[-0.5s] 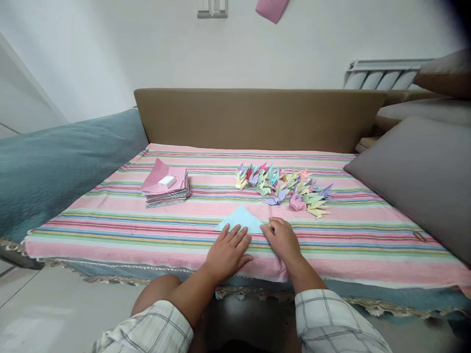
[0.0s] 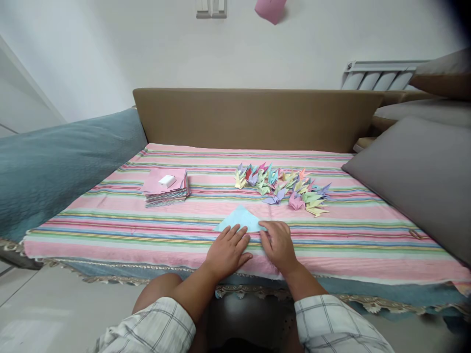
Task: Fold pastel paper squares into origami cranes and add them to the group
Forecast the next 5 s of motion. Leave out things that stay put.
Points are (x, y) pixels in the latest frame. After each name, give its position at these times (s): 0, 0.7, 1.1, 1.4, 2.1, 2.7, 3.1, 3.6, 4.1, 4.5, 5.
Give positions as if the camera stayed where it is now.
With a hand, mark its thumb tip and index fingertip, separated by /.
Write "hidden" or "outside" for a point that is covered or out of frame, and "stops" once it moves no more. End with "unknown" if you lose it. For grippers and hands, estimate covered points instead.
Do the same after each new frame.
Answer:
light blue paper square: (241, 220) (241, 220) (241, 221) (241, 221) (241, 220) (241, 221) (241, 221) (241, 221) (241, 236) stops
left hand: (251, 256)/(251, 237) (252, 256)/(251, 238) (247, 257)/(247, 235) (233, 257)/(233, 235) (221, 228)/(217, 218) (222, 230)/(220, 224) (221, 231)/(221, 220) (216, 232)/(219, 232) (218, 235)/(222, 237) (225, 237)/(221, 237) (225, 237)/(224, 233)
right hand: (263, 231)/(259, 224) (272, 234)/(264, 227) (272, 233)/(265, 227) (272, 232)/(265, 227) (266, 232)/(263, 227) (264, 232)/(264, 221) (264, 232)/(263, 227) (271, 236)/(262, 235) (262, 235)/(262, 238) (262, 236)/(263, 238) (262, 235)/(260, 230)

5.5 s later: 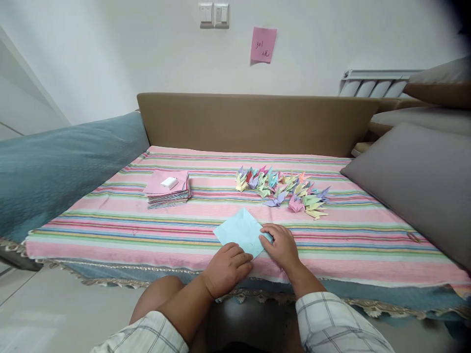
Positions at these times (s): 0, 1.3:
left hand: (250, 269)/(255, 267) (222, 234)/(227, 238)

